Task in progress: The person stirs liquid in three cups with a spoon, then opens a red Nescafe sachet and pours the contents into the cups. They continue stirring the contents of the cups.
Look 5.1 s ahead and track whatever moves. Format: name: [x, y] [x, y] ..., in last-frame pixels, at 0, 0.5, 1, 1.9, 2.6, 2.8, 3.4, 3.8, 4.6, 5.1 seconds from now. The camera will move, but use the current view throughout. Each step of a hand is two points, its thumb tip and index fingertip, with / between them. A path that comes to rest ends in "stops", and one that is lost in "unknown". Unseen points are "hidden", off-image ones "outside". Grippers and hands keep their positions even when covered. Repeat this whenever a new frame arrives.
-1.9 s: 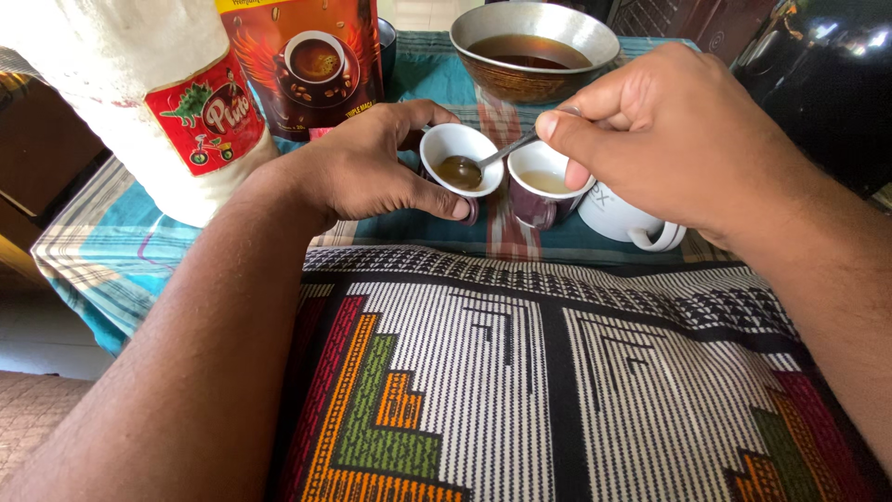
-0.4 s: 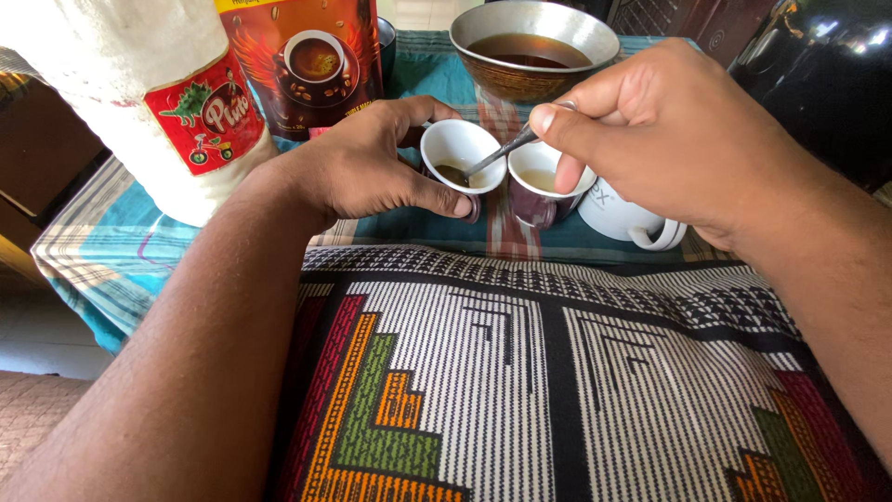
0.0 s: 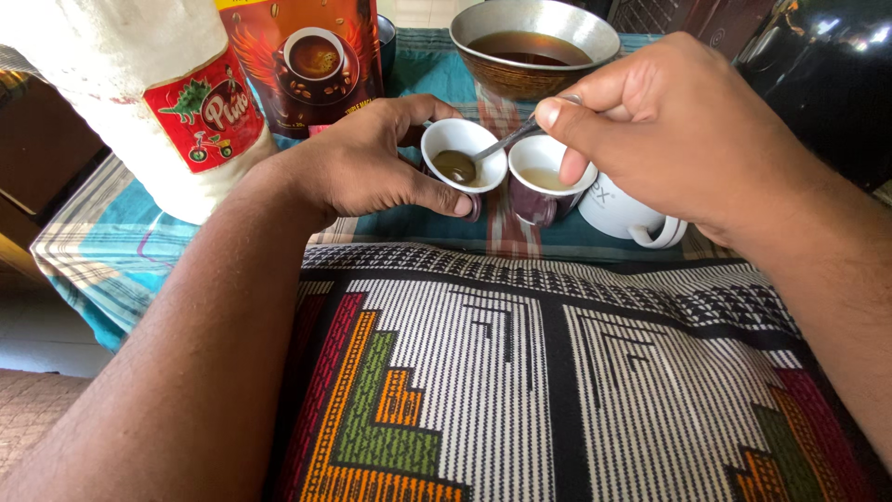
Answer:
small purple cup with white inside: [461, 163] [459, 160] [460, 165] [460, 159] [456, 144] [456, 139] [456, 138] [455, 120] [451, 99] [454, 102]
metal spoon: [505, 142] [507, 145] [504, 151] [516, 145] [516, 146] [519, 146] [520, 123] [521, 61] [541, 34] [536, 57]
left hand: [465, 216]/[470, 137] [464, 213]/[468, 133] [462, 218]/[468, 136] [463, 213]/[467, 127] [461, 203]/[469, 117] [463, 199]/[467, 108] [471, 188]/[456, 107] [476, 159]/[452, 92] [472, 133]/[457, 63] [473, 145]/[459, 72]
right hand: [549, 119]/[562, 167] [548, 121]/[564, 169] [543, 121]/[563, 175] [556, 123]/[565, 157] [573, 117]/[579, 147] [581, 124]/[585, 154] [600, 87]/[588, 122] [608, 30]/[592, 65] outside/[611, 30] [617, 13]/[599, 62]

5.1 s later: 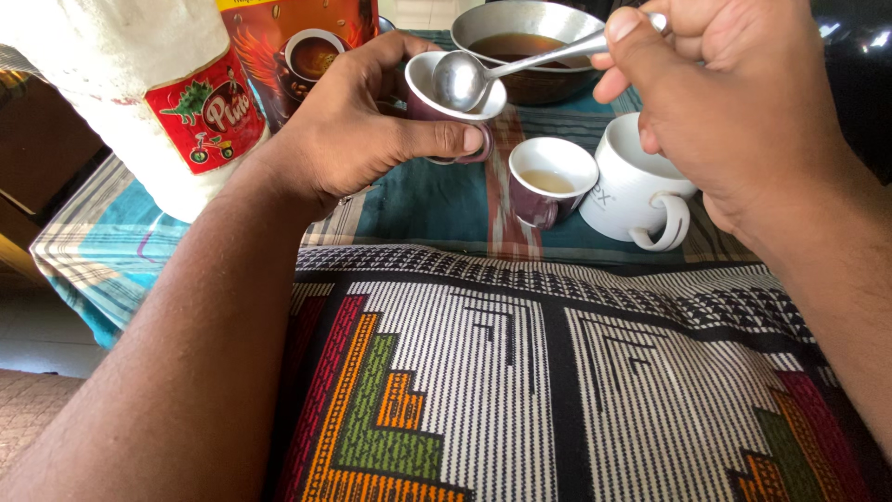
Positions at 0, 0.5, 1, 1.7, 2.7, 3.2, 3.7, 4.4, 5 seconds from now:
metal spoon: [537, 60] [537, 59] [534, 72] [537, 44] [545, 57] [546, 58] [545, 56] [551, 38] [549, 18]
left hand: [473, 147]/[460, 74] [473, 148]/[459, 74] [473, 145]/[456, 69] [474, 132]/[454, 67] [474, 133]/[457, 69] [475, 131]/[460, 70] [479, 130]/[470, 74] [476, 124]/[473, 62] [476, 120]/[473, 61]
right hand: [618, 17]/[599, 65] [617, 16]/[599, 51] [601, 36]/[588, 70] [620, 12]/[599, 35] [626, 17]/[605, 48] [631, 21]/[612, 46] [644, 26]/[632, 50] outside/[643, 23] outside/[661, 7]

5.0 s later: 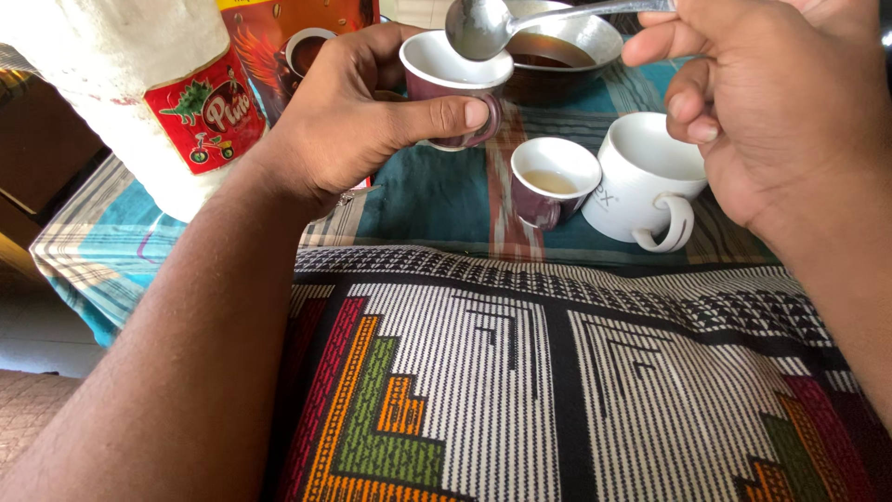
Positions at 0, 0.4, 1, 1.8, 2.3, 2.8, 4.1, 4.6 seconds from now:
metal spoon: [555, 15] [554, 27] [555, 34] [561, 41] [557, 38] [550, 38] [549, 35] [566, 23]
left hand: [480, 120]/[477, 59] [479, 120]/[472, 68] [481, 121]/[478, 65] [482, 123]/[477, 66] [480, 124]/[479, 65] [482, 126]/[477, 65] [480, 124]/[474, 65] [479, 130]/outside
right hand: outside/[669, 4] outside/[668, 19] outside/[665, 14] outside/[666, 35] outside/[666, 9] outside outside outside

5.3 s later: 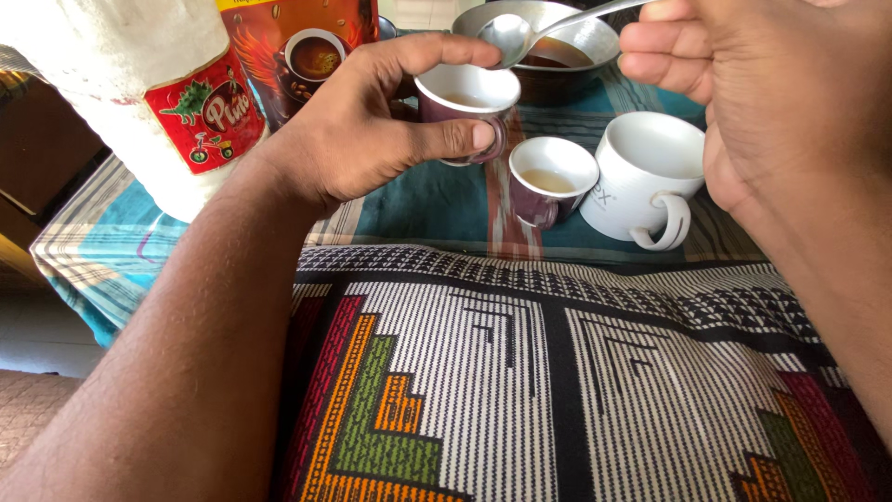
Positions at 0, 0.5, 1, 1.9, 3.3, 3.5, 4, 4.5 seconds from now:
small purple cup with white inside: [466, 106] [468, 111] [465, 102] [467, 118] [458, 145] [460, 153] [464, 164] [470, 178]
metal spoon: [564, 21] [560, 21] [558, 25] [528, 91] [531, 83] [545, 87] [582, 74] [665, 116]
left hand: [487, 137]/[503, 62] [490, 150]/[489, 25] [486, 147]/[464, 66] [484, 169]/[475, 82] [470, 194]/[454, 118] [469, 202]/[451, 125] [468, 215]/[448, 144] [454, 257]/[406, 149]
right hand: outside outside outside [571, 44]/[571, 56] [587, 41]/[579, 72] [605, 40]/[594, 66] [685, 40]/[670, 58] [740, 73]/[716, 109]

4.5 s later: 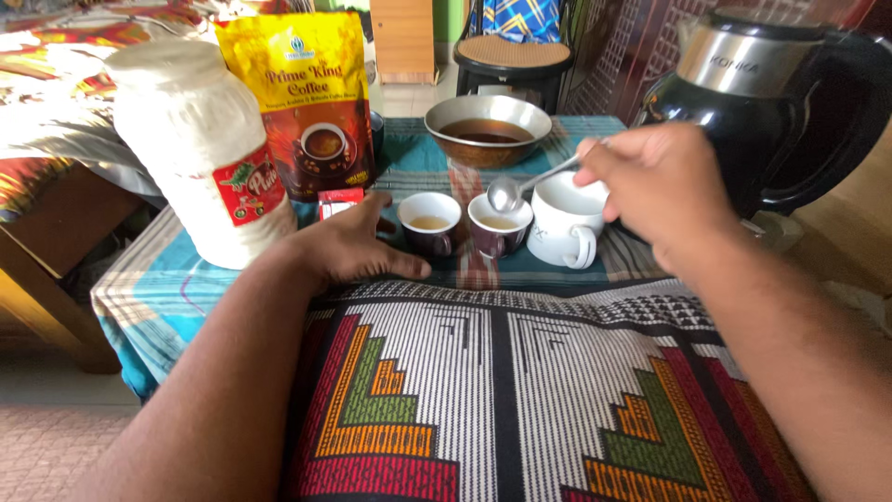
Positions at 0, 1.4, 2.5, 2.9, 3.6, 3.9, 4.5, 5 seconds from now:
metal spoon: [541, 177] [598, 192] hidden hidden hidden [645, 185] stops
red Nescafe sachet: [341, 205] [334, 189] [431, 99] [452, 127] [441, 138] [436, 145] [433, 156] [435, 156]
left hand: [423, 275]/[388, 202] [342, 200]/[319, 205] [423, 118]/[432, 117] [447, 138]/[456, 130] [417, 130]/[416, 162] [421, 153]/[418, 163] [418, 173]/[416, 178] [419, 171]/[417, 177]
right hand: [583, 150]/[578, 170] [630, 156]/[627, 167] [572, 135]/[559, 132] [482, 137]/[472, 140] [461, 138]/[461, 140] [458, 147]/[456, 146] [457, 160]/[453, 155] [459, 160]/[455, 157]

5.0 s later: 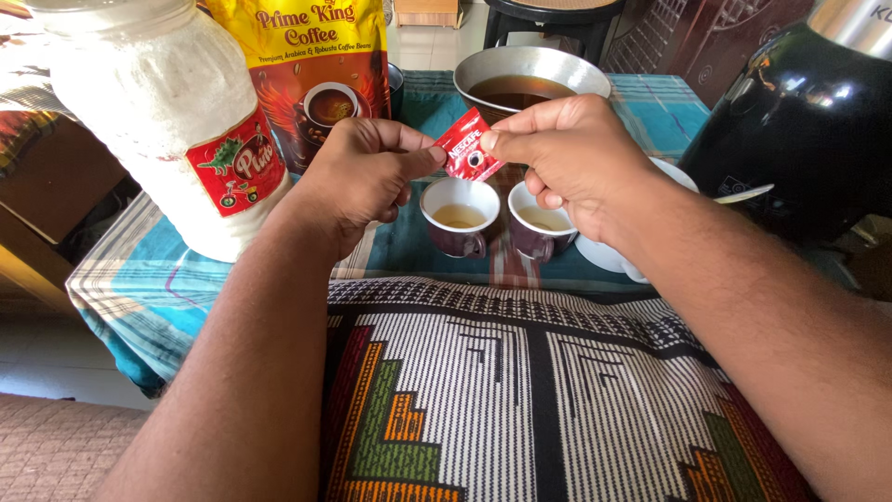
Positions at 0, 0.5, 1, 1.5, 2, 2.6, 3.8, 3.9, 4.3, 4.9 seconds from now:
red Nescafe sachet: [470, 148] [476, 145] [546, 115] [563, 141] [561, 149] [562, 147] [554, 154] [556, 153] [648, 83] [657, 128]
left hand: [442, 158]/[439, 165] [444, 146]/[440, 159] [514, 121]/[510, 128] [534, 157]/[530, 159] [535, 168]/[527, 168] [536, 163]/[525, 172] [526, 175]/[524, 174] [528, 173]/[526, 171] [556, 121]/[547, 133] [623, 152]/[625, 147]
right hand: [492, 145]/[486, 140] [495, 141]/[492, 141] [570, 113]/[565, 113] [584, 136]/[580, 132] [584, 145]/[577, 139] [584, 142]/[578, 138] [579, 150]/[573, 146] [579, 148]/[574, 143] [676, 81]/[672, 76] [682, 121]/[677, 117]

